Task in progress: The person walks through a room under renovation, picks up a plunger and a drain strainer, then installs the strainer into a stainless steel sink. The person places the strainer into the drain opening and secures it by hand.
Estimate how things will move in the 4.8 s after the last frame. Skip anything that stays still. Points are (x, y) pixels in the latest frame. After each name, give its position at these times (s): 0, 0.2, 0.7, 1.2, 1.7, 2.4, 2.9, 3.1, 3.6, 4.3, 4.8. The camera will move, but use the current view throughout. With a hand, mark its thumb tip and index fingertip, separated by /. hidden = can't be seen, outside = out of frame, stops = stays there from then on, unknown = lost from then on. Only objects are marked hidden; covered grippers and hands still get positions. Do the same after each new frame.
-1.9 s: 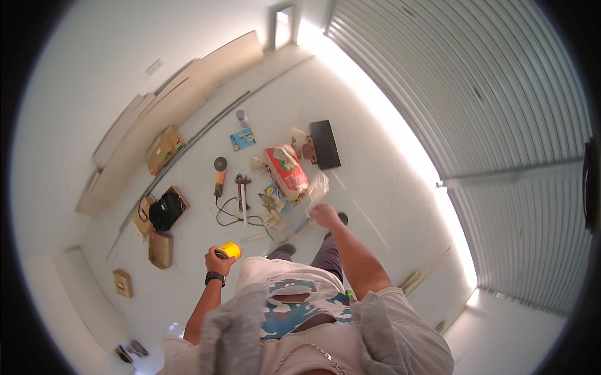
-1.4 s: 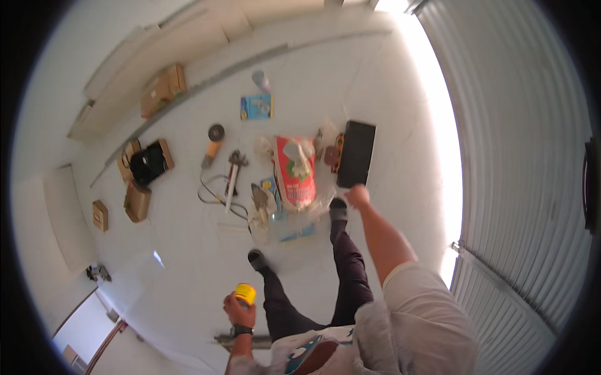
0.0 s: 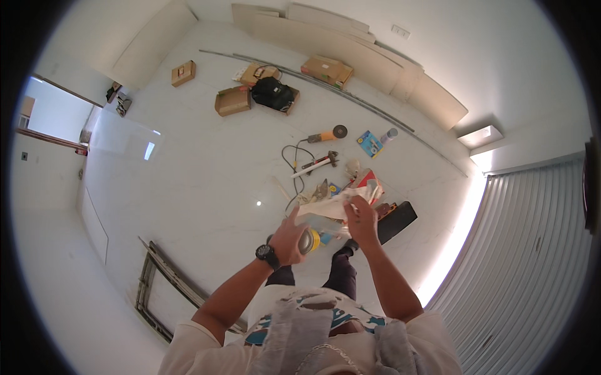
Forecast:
yellow tin can: (309, 241) (263, 234) (181, 246) (186, 259) (193, 248) (190, 253) (192, 255) (193, 256) (189, 245) (203, 265) (199, 261)
translucent white plastic bag: (338, 203) (279, 200) (196, 223) (197, 234) (250, 196) (263, 213) (264, 210) (269, 217) (272, 209) (215, 211) (192, 207)
left hand: (303, 251)/(306, 223) (259, 244)/(262, 217) (185, 256)/(180, 226) (187, 271)/(181, 244) (196, 264)/(185, 242) (194, 269)/(183, 236) (196, 269)/(187, 240) (196, 271)/(188, 239) (190, 263)/(184, 226) (197, 276)/(201, 238) (195, 270)/(196, 239)
right hand: (346, 204)/(351, 205) (266, 227)/(266, 222) (209, 243)/(208, 235) (209, 245)/(212, 239) (250, 218)/(249, 206) (260, 246)/(256, 224) (259, 254)/(254, 236) (258, 250)/(253, 230) (259, 241)/(257, 222) (209, 246)/(213, 232) (207, 238)/(210, 227)

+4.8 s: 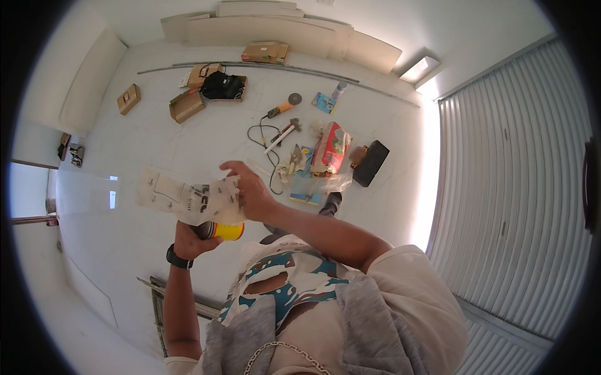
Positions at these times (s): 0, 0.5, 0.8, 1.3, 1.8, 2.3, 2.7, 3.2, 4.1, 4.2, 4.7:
yellow tin can: (221, 229) (196, 208) (235, 207) (332, 204) (296, 224) (298, 222) (301, 217) (263, 218) (231, 268) (221, 275) (209, 275)
translucent white plastic bag: (190, 197) (167, 185) (205, 180) (323, 187) (376, 194) (362, 165) (362, 165) (362, 165) hidden hidden hidden
small dark-handled paintbrush: hidden (296, 158) (371, 147) (362, 179) (389, 203) (384, 186) (346, 193) (343, 195) hidden hidden hidden
left hand: (219, 240)/(211, 207) (199, 217)/(179, 193) (239, 218)/(222, 190) (329, 219)/(331, 192) (299, 235)/(286, 216) (302, 233)/(287, 215) (303, 226)/(290, 210) (268, 224)/(250, 220) (238, 274)/(220, 270) (227, 280)/(209, 277) (205, 274)/(208, 294)
right hand: (224, 197)/(223, 185) (317, 163)/(313, 164) (381, 141)/(375, 140) (358, 181)/(358, 177) (385, 183)/(385, 185) (379, 188)/(384, 191) (343, 192)/(346, 196) (327, 181)/(330, 184) (306, 162)/(309, 160) (299, 157)/(304, 154) (267, 149)/(272, 151)

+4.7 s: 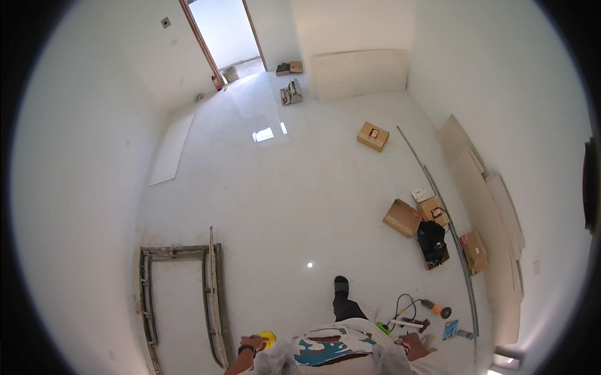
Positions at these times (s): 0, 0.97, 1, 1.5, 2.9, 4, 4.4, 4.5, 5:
yellow tin can: (266, 339) (217, 211) (215, 205) (226, 168) (240, 88) (232, 78) (219, 82) (218, 84) (218, 92)
small dark-handled paintbrush: hidden (330, 156) (329, 153) (301, 103) hidden hidden hidden hidden hidden
mini hacksaw with gray handle: hidden hidden hidden hidden hidden (269, 52) (259, 37) (259, 36) (267, 48)
left hand: (267, 338)/(246, 339) (218, 210)/(209, 221) (216, 202)/(208, 213) (229, 163)/(218, 177) (235, 83)/(230, 86) (233, 76)/(225, 80) (221, 80)/(211, 84) (220, 82)/(210, 86) (221, 90)/(212, 94)
right hand: (400, 336)/(400, 339) (323, 160)/(328, 164) (323, 158)/(327, 162) (295, 105)/(301, 108) (287, 93)/(290, 94) (271, 52)/(273, 52) (261, 39)/(263, 38) (261, 38)/(263, 37) (269, 49)/(272, 50)

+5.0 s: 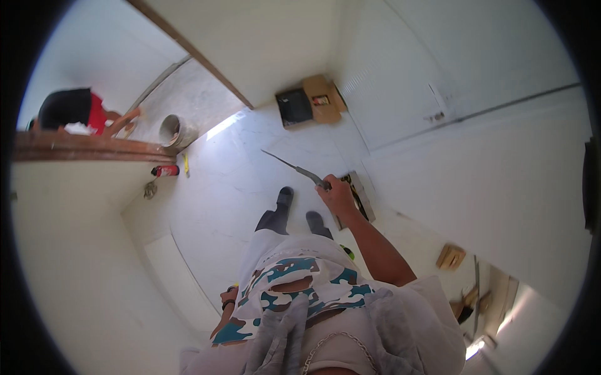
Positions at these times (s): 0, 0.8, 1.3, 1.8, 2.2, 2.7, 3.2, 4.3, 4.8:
yellow tin can: (234, 289) (277, 193) (268, 218) (198, 204) (161, 164) (142, 117) (129, 113) (126, 94) (120, 82)
small dark-handled paintbrush: hidden (355, 246) (307, 228) (231, 195) (172, 148) hidden hidden hidden hidden
mini hacksaw with gray handle: (300, 171) (338, 202) (295, 169) (190, 182) (145, 148) (125, 125) (121, 110) (127, 86) (121, 74)
left hand: (239, 287)/(226, 293) (274, 204)/(265, 182) (273, 231)/(256, 202) (204, 215)/(180, 191) (126, 178)/(135, 170) (111, 153)/(116, 144) (110, 123)/(110, 119) (118, 90)/(120, 88) (117, 79)/(113, 74)
right hand: (318, 189)/(326, 187) (354, 223)/(356, 220) (299, 196)/(308, 196) (196, 201)/(216, 193) (153, 157)/(168, 153) (135, 109)/(145, 112) (126, 109)/(135, 105) (123, 92)/(135, 87) (114, 85)/(131, 77)

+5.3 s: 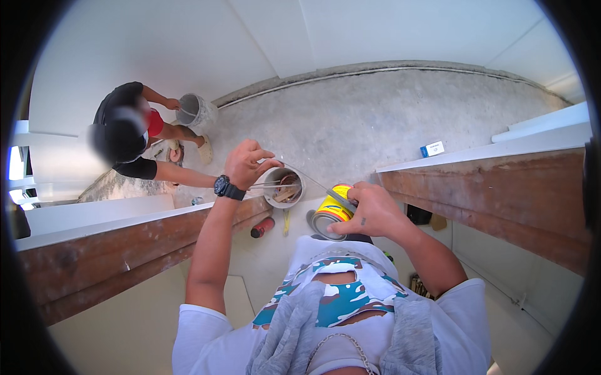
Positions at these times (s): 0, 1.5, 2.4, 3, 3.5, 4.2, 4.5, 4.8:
yellow tin can: (335, 213) (310, 209) (266, 107) (243, 78) (214, 65) (189, 71) (178, 82) (160, 112)
mini hacksaw with gray handle: (321, 187) (301, 176) (249, 97) (225, 87) (196, 78) (175, 81) (166, 95) (144, 100)
left hand: (277, 167)/(271, 156) (271, 163)/(259, 163) (217, 122)/(204, 121) (202, 113)/(197, 111) (183, 105)/(181, 108) (200, 57)/(174, 74) (184, 72)/(164, 89) (165, 103)/(151, 122)
right hand: (333, 230)/(354, 204) (306, 224)/(333, 199) (266, 112)/(280, 96) (243, 76)/(251, 67) (212, 60)/(218, 59) (185, 68)/(194, 70) (169, 80)/(181, 80) (148, 80)/(156, 80)

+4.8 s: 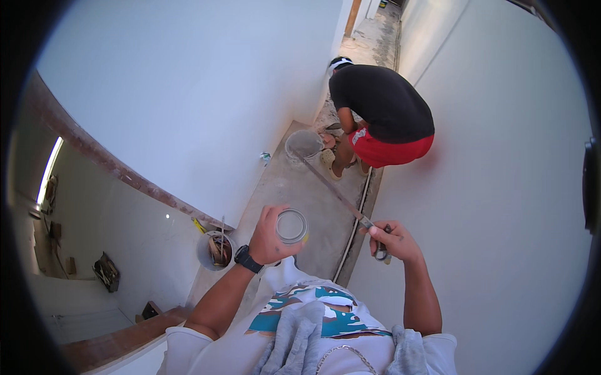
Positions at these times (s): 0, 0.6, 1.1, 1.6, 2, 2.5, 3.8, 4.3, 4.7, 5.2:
yellow tin can: (292, 228) (263, 183) (285, 192) (314, 196) (318, 204) (322, 204) (318, 198) (331, 191) (353, 184) (368, 173)
mini hacksaw with gray handle: (346, 203) (338, 201) (349, 207) (381, 222) (389, 207) (396, 218) (389, 207) (403, 208) (408, 215) (416, 171)
left hand: (299, 241)/(288, 207) (275, 196)/(275, 169) (296, 206)/(300, 183) (319, 212)/(329, 189) (321, 219)/(330, 192) (326, 219)/(332, 190) (317, 218)/(330, 181) (331, 208)/(343, 180) (353, 197)/(360, 173) (369, 185)/(376, 163)
right hand: (369, 228)/(364, 235) (380, 212)/(376, 215) (374, 210)/(373, 219) (342, 199)/(343, 210) (340, 200)/(340, 201) (338, 197)/(337, 197) (331, 189)/(331, 193) (346, 184)/(345, 186) (365, 179)/(364, 180) (419, 158)/(418, 158)

